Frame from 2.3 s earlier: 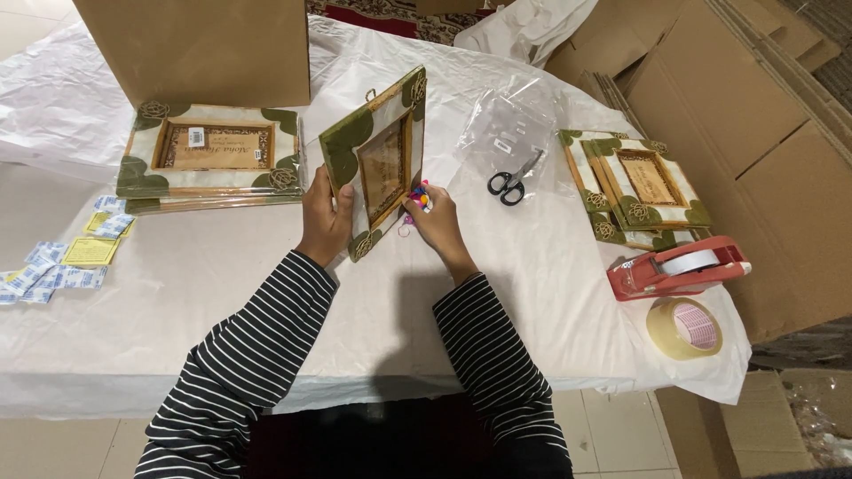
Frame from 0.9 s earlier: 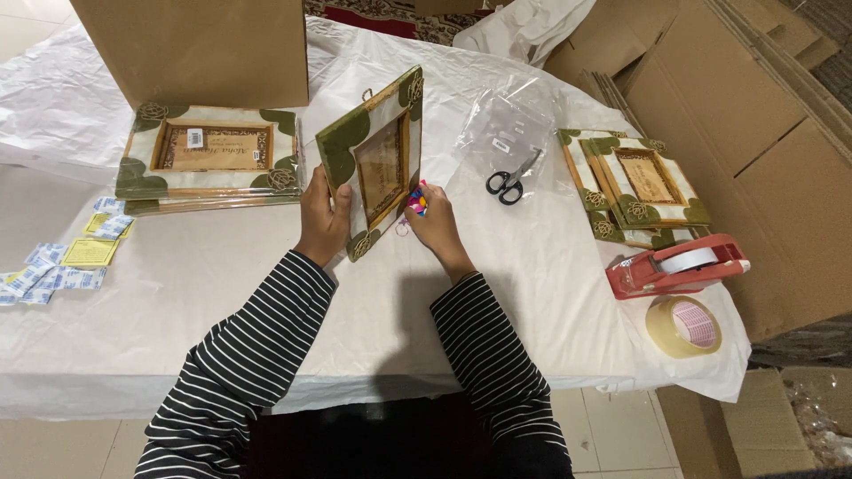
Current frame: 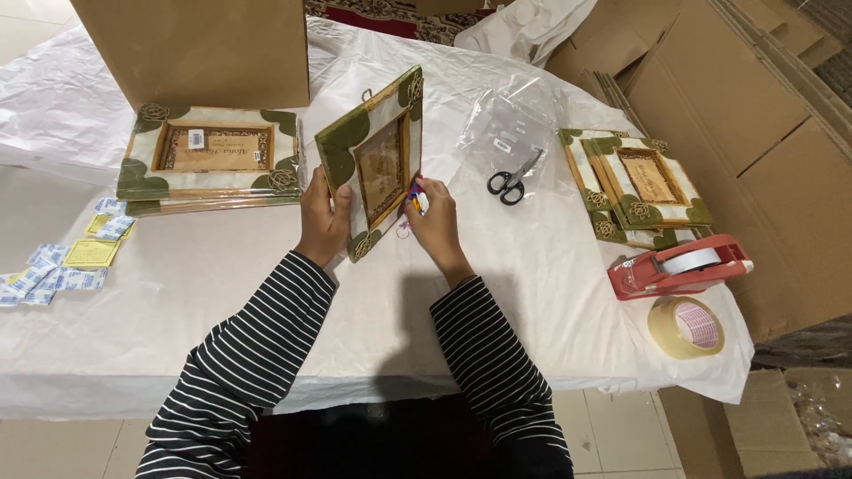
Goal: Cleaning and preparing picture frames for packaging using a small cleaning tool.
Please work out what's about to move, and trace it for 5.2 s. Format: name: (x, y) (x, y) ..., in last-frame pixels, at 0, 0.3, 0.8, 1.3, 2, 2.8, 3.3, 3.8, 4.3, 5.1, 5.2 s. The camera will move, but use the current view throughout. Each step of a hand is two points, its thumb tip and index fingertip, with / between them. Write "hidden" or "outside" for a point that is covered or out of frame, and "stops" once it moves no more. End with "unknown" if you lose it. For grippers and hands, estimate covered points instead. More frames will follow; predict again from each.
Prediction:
small multicolored cleaning cloth: (417, 200) (415, 194) (403, 198) (390, 211) (393, 204) (398, 194) (389, 194) (391, 195) (393, 192) (395, 183) (391, 181)
right hand: (410, 204)/(416, 178) (408, 199)/(414, 173) (400, 204)/(400, 184) (385, 214)/(383, 199) (385, 211)/(383, 184) (386, 206)/(395, 171) (379, 209)/(380, 173) (394, 204)/(396, 201) (394, 203)/(388, 184) (379, 211)/(394, 166) (372, 215)/(389, 166)

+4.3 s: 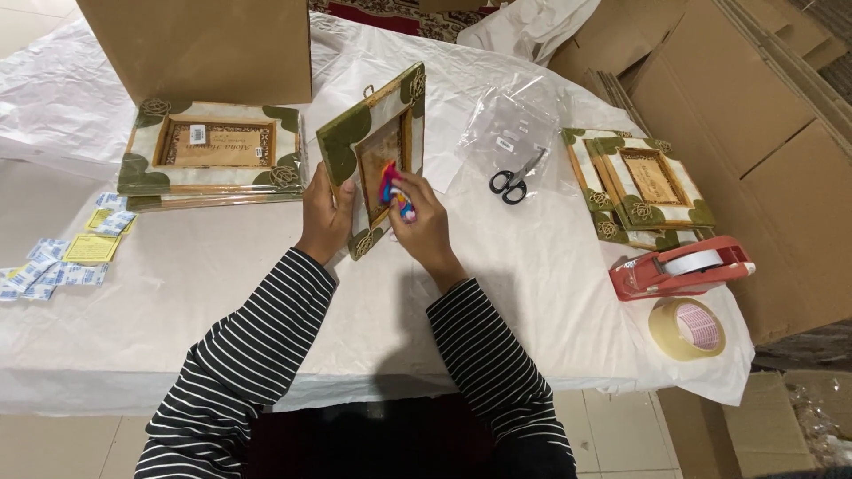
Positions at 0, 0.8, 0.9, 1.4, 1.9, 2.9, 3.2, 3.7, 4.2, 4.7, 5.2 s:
small multicolored cleaning cloth: (395, 190) (398, 181) (394, 179) (374, 177) (393, 174) (365, 170) (369, 162) (368, 164) (394, 159) (400, 198) (382, 206)
left hand: (345, 182)/(350, 164) (347, 179)/(351, 166) (347, 178)/(351, 166) (344, 178)/(348, 160) (343, 177)/(348, 160) (344, 177)/(348, 165) (343, 182)/(347, 169) (350, 180)/(350, 161) (361, 190)/(357, 164) stops
right hand: (396, 201)/(390, 182) (381, 209)/(396, 164) (374, 213)/(392, 164) (360, 223)/(366, 172) (372, 206)/(392, 158) (346, 237)/(359, 175) (344, 225)/(354, 164) (347, 218)/(362, 155) (391, 183)/(397, 141) (396, 188)/(401, 184) (376, 203)/(375, 198)

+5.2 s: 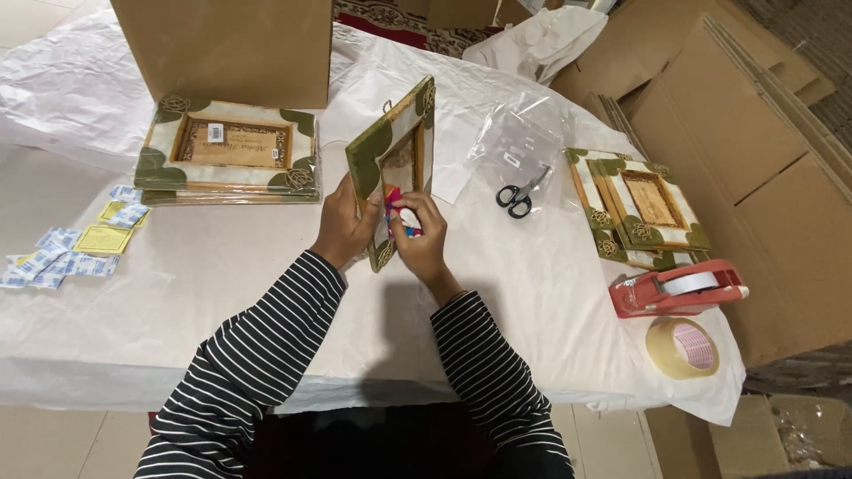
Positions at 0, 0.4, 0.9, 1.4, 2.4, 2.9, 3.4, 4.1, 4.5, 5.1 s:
green and white picture frame: (397, 170) (396, 171) (395, 170) (396, 172) (394, 175) (373, 187) (383, 194) (394, 180) (364, 159) (383, 177)
small multicolored cleaning cloth: (402, 213) (406, 211) (409, 213) (456, 204) (598, 249) stops
clear plastic bag: (522, 144) (522, 144) (522, 144) (522, 144) (525, 144) (528, 134) (525, 135) (524, 148) (518, 159) (501, 154)
left hand: (379, 195)/(373, 170) (375, 194)/(371, 170) (374, 193)/(370, 168) (376, 191)/(374, 169) (372, 199)/(370, 173) (340, 218)/(337, 198) (357, 215)/(358, 202) (351, 181)/(362, 169) (293, 148)/(294, 130) (317, 153)/(325, 141)
right hand: (392, 210)/(393, 205) (405, 211)/(407, 204) (409, 212)/(409, 208) (451, 199)/(453, 197) (481, 189)/(510, 167) (517, 172)/(518, 166) (533, 176)/(533, 165) (563, 183)/(553, 174) (557, 192)/(547, 192) (468, 189)/(457, 189)

